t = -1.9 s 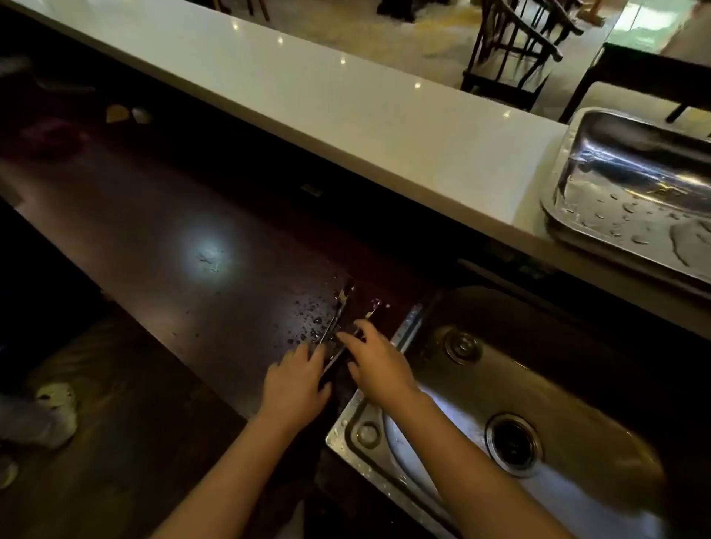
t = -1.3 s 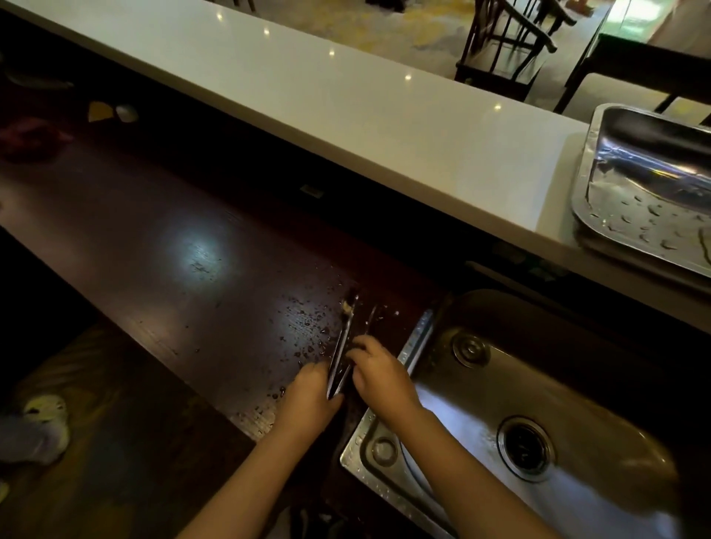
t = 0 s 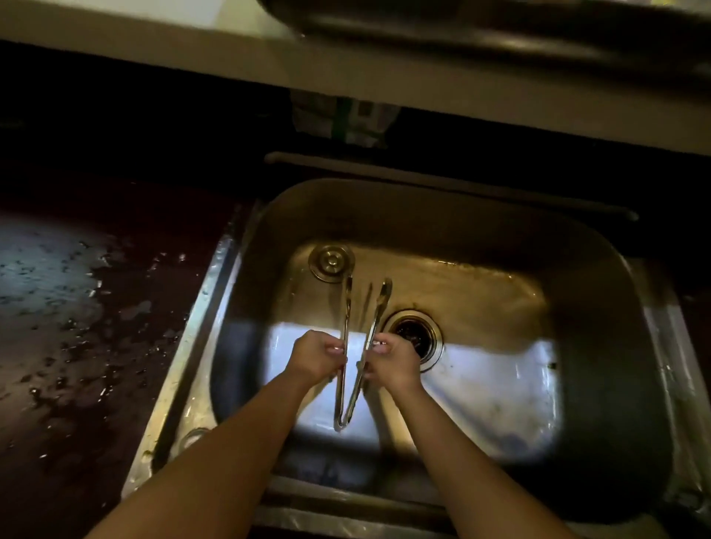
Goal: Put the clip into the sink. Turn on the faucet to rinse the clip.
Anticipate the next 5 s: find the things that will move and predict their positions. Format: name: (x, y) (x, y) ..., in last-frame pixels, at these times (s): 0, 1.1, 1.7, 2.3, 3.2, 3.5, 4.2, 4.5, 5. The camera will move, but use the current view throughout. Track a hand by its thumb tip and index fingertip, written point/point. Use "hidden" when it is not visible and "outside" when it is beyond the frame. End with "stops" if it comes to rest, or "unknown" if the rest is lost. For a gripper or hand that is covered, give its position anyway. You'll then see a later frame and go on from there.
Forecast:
metal tongs (clip): (357, 350) (363, 350) (363, 346) (363, 346) (363, 346) (363, 346) (371, 340) (410, 342) (479, 385)
left hand: (344, 361)/(347, 356) (366, 355)/(360, 340) (548, 491)/(544, 432) (532, 483)/(529, 421) (391, 375)/(388, 349) (352, 355)/(352, 329) (346, 391)/(361, 349) (392, 369)/(395, 357) (461, 387)/(462, 412)
right hand: (366, 355)/(364, 347) (385, 348)/(383, 345) (660, 508)/(699, 459) (677, 494)/outside (421, 364)/(425, 340) (367, 348)/(370, 331) (373, 335)/(392, 312) (405, 339)/(412, 333) (497, 404)/(515, 366)

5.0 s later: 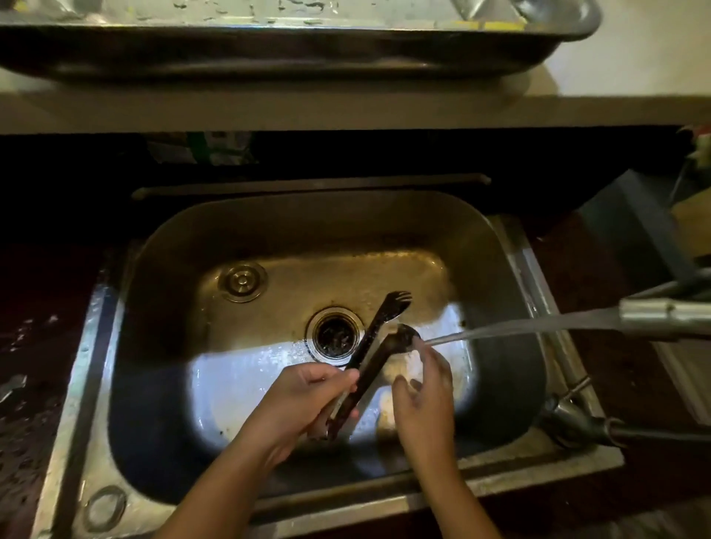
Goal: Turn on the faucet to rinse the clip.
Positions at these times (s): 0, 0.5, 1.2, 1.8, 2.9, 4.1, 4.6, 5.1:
metal tongs (clip): (370, 361) (396, 361) (414, 334) (423, 357) (431, 328) (414, 341) (401, 389) (408, 399)
left hand: (354, 368)/(358, 390) (382, 379)/(385, 397) (398, 359)/(402, 372) (415, 383)/(412, 362) (415, 349)/(432, 357) (396, 379)/(404, 382) (395, 406)/(404, 427) (411, 406)/(422, 421)
right hand: (398, 372)/(406, 335) (417, 366)/(402, 331) (403, 421)/(373, 394) (415, 362)/(419, 358) (449, 377)/(426, 343) (422, 320)/(422, 310) (419, 335)/(440, 319) (455, 304)/(454, 318)

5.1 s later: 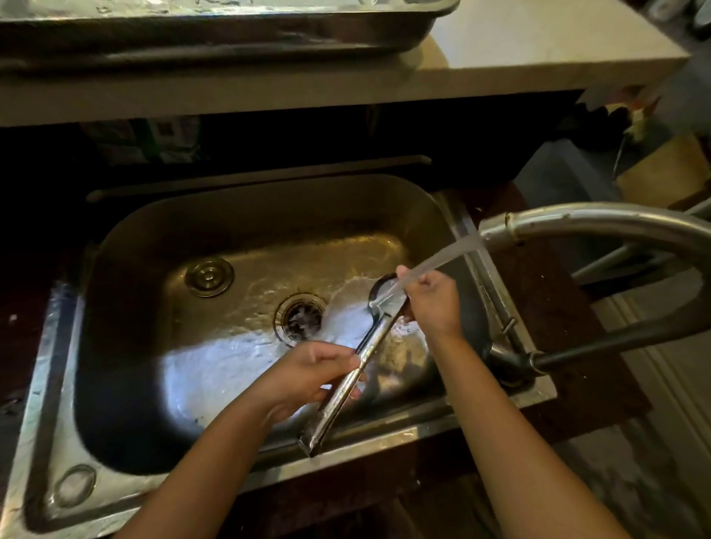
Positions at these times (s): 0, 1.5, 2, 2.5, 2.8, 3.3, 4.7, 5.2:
metal tongs (clip): (360, 358) (355, 346) (352, 345) (369, 315) (388, 302) (386, 301) (375, 315) (400, 294)
left hand: (360, 361)/(369, 372) (351, 344)/(359, 359) (346, 350)/(352, 363) (394, 290)/(402, 293) (380, 328)/(381, 334) (354, 343)/(368, 339) (375, 319)/(385, 321) (381, 325)/(394, 323)
right hand: (399, 269)/(402, 284) (373, 286)/(390, 282) (402, 272)/(400, 294) (411, 263)/(414, 266) (429, 256)/(434, 258) (437, 250)/(431, 255) (383, 286)/(380, 276) (417, 252)/(412, 252)

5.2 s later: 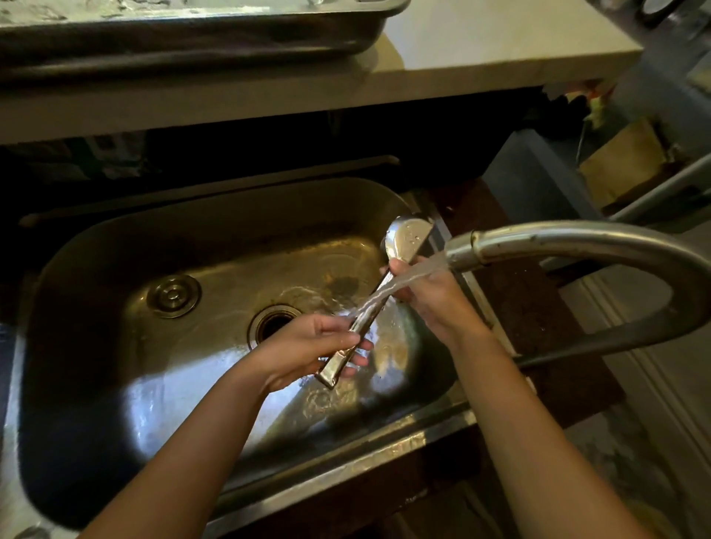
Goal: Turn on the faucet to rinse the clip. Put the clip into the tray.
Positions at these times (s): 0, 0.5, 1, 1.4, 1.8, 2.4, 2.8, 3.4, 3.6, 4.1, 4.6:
metal tongs (clip): (373, 306) (357, 292) (352, 300) (332, 299) (270, 306) (217, 392) (207, 375) hidden hidden outside outside
left hand: (356, 339)/(369, 336) (350, 335)/(359, 326) (353, 339)/(359, 337) (336, 346)/(342, 333) (251, 330)/(270, 323) (216, 393)/(214, 405) (181, 361)/(198, 361) unknown
right hand: (388, 260)/(383, 260) (447, 345)/(460, 309) (422, 375)/(437, 330) (354, 340)/(370, 307) (261, 311)/(267, 300) (220, 384)/(222, 391) (199, 362)/(207, 343) unknown

